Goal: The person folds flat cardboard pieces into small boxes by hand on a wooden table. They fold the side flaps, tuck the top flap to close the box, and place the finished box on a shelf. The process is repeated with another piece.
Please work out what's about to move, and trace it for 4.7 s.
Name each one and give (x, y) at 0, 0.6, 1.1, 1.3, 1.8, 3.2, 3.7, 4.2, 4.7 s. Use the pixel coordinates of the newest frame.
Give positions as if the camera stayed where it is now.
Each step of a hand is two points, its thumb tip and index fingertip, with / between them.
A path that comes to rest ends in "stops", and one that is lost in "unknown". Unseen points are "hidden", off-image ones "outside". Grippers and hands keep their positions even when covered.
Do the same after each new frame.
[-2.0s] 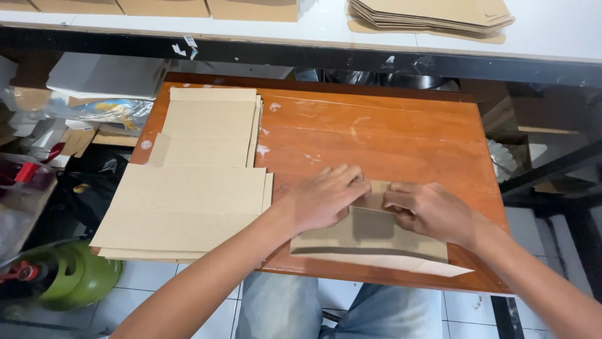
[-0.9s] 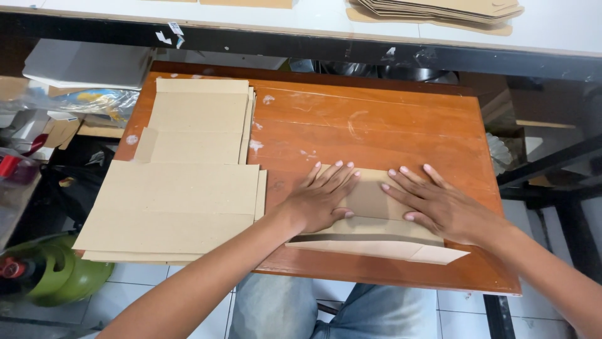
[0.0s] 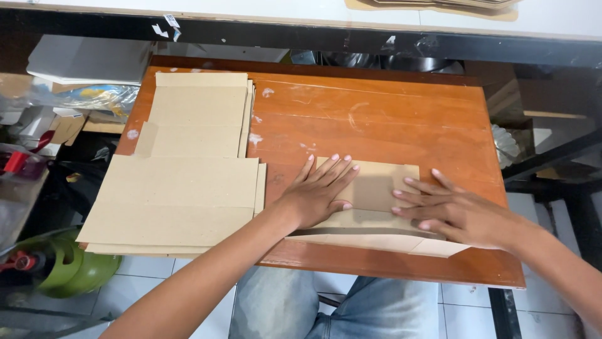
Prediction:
brown cardboard box blank: (374, 207) (366, 220) (367, 197) (374, 188) (379, 186) (392, 188) (390, 186) (389, 184) (388, 189)
left hand: (351, 202)/(357, 167) (337, 179)/(354, 134) (336, 208)/(332, 183) (319, 265)/(316, 231) (357, 275)/(354, 239) (339, 225)/(338, 189) (361, 233)/(362, 205) (359, 231)/(360, 215) (351, 220)/(354, 224)
right hand: (421, 227)/(392, 210) (411, 276)/(400, 269) (388, 275)/(392, 250) (383, 272)/(389, 242) (382, 269)/(387, 234) (335, 281)/(346, 239) (369, 278)/(367, 262) (346, 212)/(343, 177) (361, 201)/(364, 165)

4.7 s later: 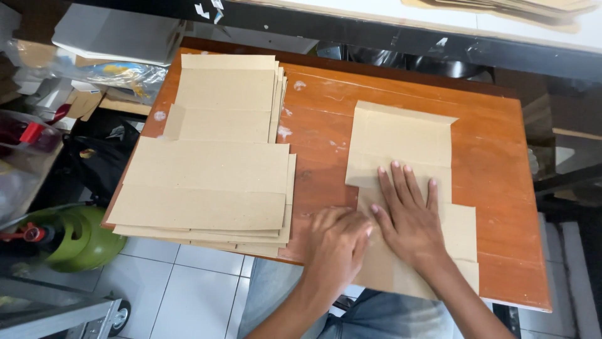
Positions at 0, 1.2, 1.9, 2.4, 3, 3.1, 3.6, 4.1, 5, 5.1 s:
brown cardboard box blank: (406, 198) (401, 210) (405, 212) (407, 216) (397, 216) (397, 217) (399, 222) (396, 220) (392, 219) (391, 221)
left hand: (365, 227)/(368, 231) (378, 226)/(365, 192) (390, 195)/(362, 152) (392, 192)/(375, 159) (385, 202)/(366, 175) (384, 206)/(366, 179) (388, 202)/(372, 173) (389, 204)/(370, 172) (383, 204)/(367, 175) (383, 203)/(366, 174)
right hand: (376, 207)/(382, 170) (368, 195)/(359, 166) (370, 158)/(386, 120) (383, 149)/(371, 128) (337, 159)/(343, 137) (341, 171)/(343, 150) (342, 171)/(352, 152) (330, 133)/(344, 99) (331, 134)/(352, 112) (329, 135)/(351, 115)

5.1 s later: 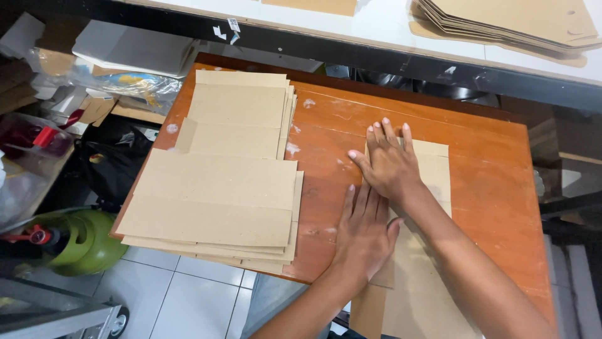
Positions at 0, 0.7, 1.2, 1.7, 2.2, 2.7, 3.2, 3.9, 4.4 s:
brown cardboard box blank: (408, 237) (424, 238) (422, 233) (417, 228) (419, 226) (422, 228) (419, 227) (414, 227) (411, 227)
left hand: (401, 219)/(384, 190) (411, 221)/(395, 187) (443, 175)/(428, 145) (437, 169)/(430, 138) (438, 164)/(427, 138) (434, 164)/(427, 140) (433, 166)/(427, 133) (423, 156)/(432, 143) (423, 155)/(430, 135)
right hand: (348, 151)/(370, 131) (433, 146)/(435, 131) (444, 157)/(464, 128) (449, 152)/(430, 136) (439, 147)/(435, 139) (431, 160)/(431, 149) (437, 170)/(458, 134) (448, 165)/(460, 141) (428, 177)/(420, 163)

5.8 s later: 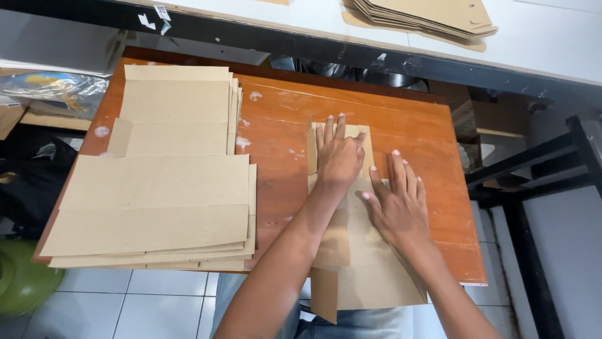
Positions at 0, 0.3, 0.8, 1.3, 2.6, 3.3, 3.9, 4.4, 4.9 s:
brown cardboard box blank: (359, 217) (359, 217) (355, 213) (350, 215) (356, 209) (351, 206) (357, 202) (348, 199) (353, 202)
left hand: (361, 147)/(366, 136) (362, 147)/(366, 136) (369, 154)/(373, 127) (373, 164)/(369, 167) (369, 180)/(371, 164) (366, 172)/(375, 149) (372, 178)/(381, 151) (371, 204)/(382, 159) (371, 207)/(387, 161)
right hand: (362, 192)/(371, 173) (354, 170)/(367, 146) (366, 216)/(383, 181) (359, 214)/(361, 192) (370, 230)/(372, 205) (366, 235)/(373, 204) (391, 214)/(407, 185) (363, 228)/(366, 210) (376, 251)/(385, 216)

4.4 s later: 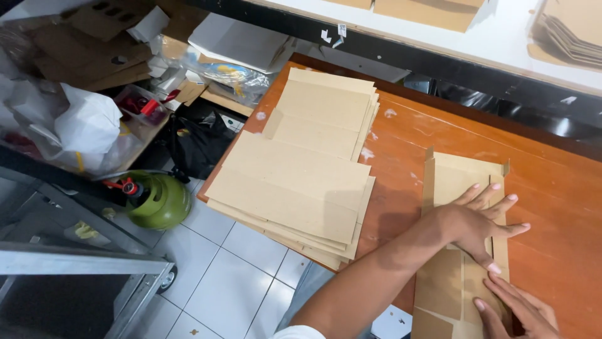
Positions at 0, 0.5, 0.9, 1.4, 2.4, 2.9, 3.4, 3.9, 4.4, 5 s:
brown cardboard box blank: (465, 256) (467, 261) (470, 261) (469, 267) (468, 258) (455, 254) (460, 263) (460, 261) (456, 249) (451, 233)
left hand: (494, 274)/(526, 227) (493, 277)/(533, 231) (492, 276)/(535, 230) (490, 278)/(538, 233) outside/(489, 300) (476, 331)/(482, 295) (425, 329)/(474, 321) outside/(456, 308) outside/(438, 284) (409, 258)/(403, 204)
right hand: (478, 298)/(488, 279) (483, 331)/(508, 294) (486, 307)/(511, 279) unknown

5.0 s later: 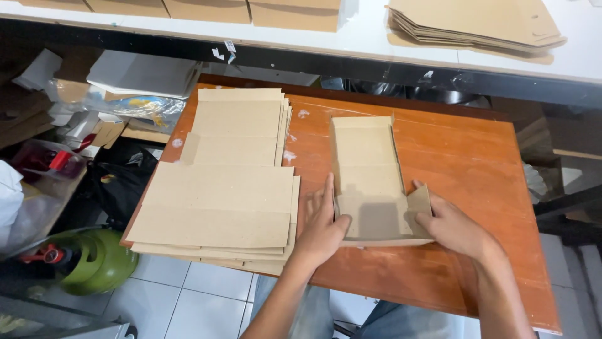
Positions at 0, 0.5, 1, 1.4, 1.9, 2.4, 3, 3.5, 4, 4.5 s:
brown cardboard box blank: (372, 186) (388, 202) (402, 211) (410, 219) (414, 239) (415, 243) (413, 237) (407, 233) (417, 249) (419, 255)
left hand: (343, 217)/(330, 173) (360, 216)/(331, 171) (367, 201)/(344, 165) (367, 203)/(376, 175) (374, 219)/(366, 200) (368, 216)/(373, 194) (382, 213)/(370, 189) (366, 187)/(361, 167) (374, 229)/(384, 209) (379, 287)/(394, 293)
right hand: (420, 215)/(412, 183) (435, 243)/(430, 195) (432, 222)/(432, 202) (448, 204)/(460, 174) (464, 219)/(471, 231) (457, 216)/(490, 190) (425, 297)/(438, 224) (431, 294)/(436, 228) (436, 283)/(439, 229) (442, 279)/(469, 220)

